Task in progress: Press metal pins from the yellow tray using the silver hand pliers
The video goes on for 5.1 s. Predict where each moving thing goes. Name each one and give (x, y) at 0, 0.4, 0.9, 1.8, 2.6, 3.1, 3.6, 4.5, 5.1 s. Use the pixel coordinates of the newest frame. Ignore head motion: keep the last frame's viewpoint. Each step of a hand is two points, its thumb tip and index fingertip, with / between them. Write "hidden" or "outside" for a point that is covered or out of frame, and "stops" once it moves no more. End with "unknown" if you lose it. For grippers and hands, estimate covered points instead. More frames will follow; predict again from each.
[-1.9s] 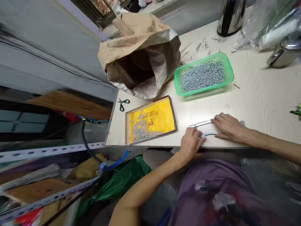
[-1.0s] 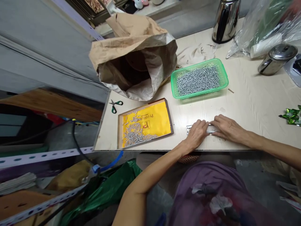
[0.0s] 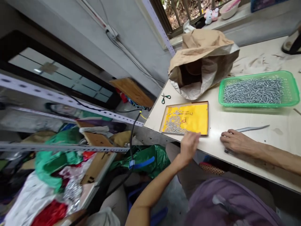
silver hand pliers: (242, 136) (240, 140) (240, 140) (241, 141) (240, 142) (243, 143) (253, 146) (239, 141) (242, 137)
left hand: (198, 137)/(200, 136) (184, 127)/(184, 131) (192, 127)/(194, 128) (230, 148)/(226, 149) (228, 147)/(227, 150) (238, 148)/(239, 140) (249, 152)/(251, 140) (262, 170)/(265, 158) (194, 135)/(196, 134)
right hand: (222, 140)/(225, 145) (253, 99)/(245, 95) (250, 151)/(246, 151) (257, 153)/(250, 156) (249, 150)/(250, 134) (251, 149)/(250, 140) (256, 152)/(257, 143) (259, 129)/(259, 131) (221, 141)/(223, 145)

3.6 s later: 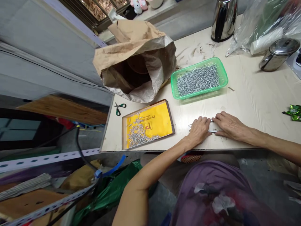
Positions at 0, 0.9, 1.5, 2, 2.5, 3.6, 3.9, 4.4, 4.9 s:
silver hand pliers: (210, 127) (201, 126) (201, 123) (198, 130) (198, 130) (200, 128) (200, 129) (201, 129) (207, 128)
left hand: (210, 132)/(209, 121) (221, 143)/(221, 132) (159, 138)/(163, 136) (155, 133)/(155, 137) (155, 133)/(155, 134) (194, 137)/(193, 140) (195, 138)/(194, 142) (195, 138)/(194, 142) (207, 133)/(206, 123)
right hand: (214, 130)/(213, 123) (211, 111)/(213, 112) (186, 133)/(189, 136) (199, 93)/(200, 87) (206, 124)/(207, 122) (212, 133)/(210, 137) (208, 134)/(205, 121) (208, 134)/(206, 117) (208, 131)/(208, 124)

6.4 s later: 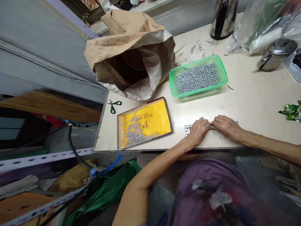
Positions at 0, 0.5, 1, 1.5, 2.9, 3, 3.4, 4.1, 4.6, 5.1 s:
silver hand pliers: (209, 127) (199, 127) (199, 125) (194, 132) (198, 129) (197, 129) (198, 129) (198, 130) (207, 128) (208, 129)
left hand: (211, 127)/(207, 129) (216, 137)/(216, 128) (203, 157)/(207, 153) (156, 132)/(158, 134) (194, 138)/(191, 141) (194, 138)/(191, 141) (195, 138)/(191, 142) (193, 139)/(191, 143) (208, 133)/(207, 120) (209, 130)/(207, 128)
right hand: (210, 126)/(212, 128) (209, 117)/(207, 113) (191, 139)/(194, 141) (189, 85)/(186, 79) (212, 132)/(210, 137) (214, 132)/(211, 137) (211, 133)/(209, 136) (209, 132)/(207, 120) (211, 132)/(208, 122) (210, 128)/(212, 128)

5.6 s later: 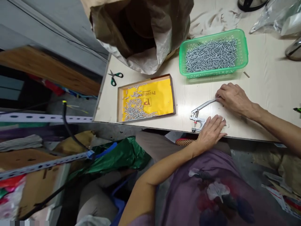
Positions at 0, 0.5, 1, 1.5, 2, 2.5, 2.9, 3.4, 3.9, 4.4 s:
right hand: (213, 99)/(212, 101) (193, 122)/(194, 126) (176, 93)/(175, 98) (214, 93)/(207, 90) (215, 119)/(210, 117) (216, 120)/(214, 123) (220, 116)/(215, 121) (219, 115)/(215, 120) (219, 116)/(215, 120) (214, 95)/(211, 98)

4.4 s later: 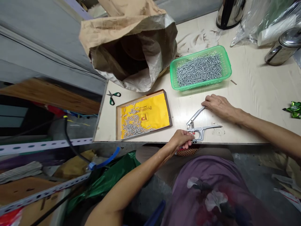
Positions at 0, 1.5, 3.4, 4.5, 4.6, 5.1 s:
silver hand pliers: (200, 125) (201, 126) (200, 118) (201, 123) stops
left hand: (194, 137)/(193, 139) (197, 133)/(194, 133) (224, 142)/(220, 133) (170, 126)/(171, 127) (185, 128)/(183, 130) (194, 131)/(193, 134)
right hand: (207, 104)/(205, 107) (212, 129)/(209, 116) (182, 130)/(179, 127) (209, 127)/(206, 126) (210, 127)/(206, 126) (214, 127)/(208, 130)

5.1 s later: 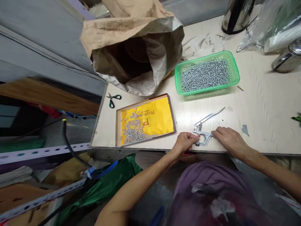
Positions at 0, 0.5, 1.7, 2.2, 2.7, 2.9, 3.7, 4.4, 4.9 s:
silver hand pliers: (206, 130) (207, 130) (213, 129) (212, 128) (210, 123) (203, 128) (202, 122) (204, 129) (204, 129)
left hand: (200, 137)/(198, 140) (199, 139)/(198, 142) (213, 139)/(213, 126) (213, 131)/(212, 123) (212, 128)/(210, 117) (226, 143)/(223, 128) (154, 133)/(157, 129) (137, 115)/(139, 116) (142, 114)/(143, 115)
right hand: (220, 134)/(214, 136) (214, 136)/(210, 119) (217, 133)/(215, 122) (218, 127)/(215, 125) (216, 126)/(210, 116) (215, 111)/(213, 111) (190, 133)/(190, 139) (216, 111)/(209, 104) (209, 116)/(200, 113)

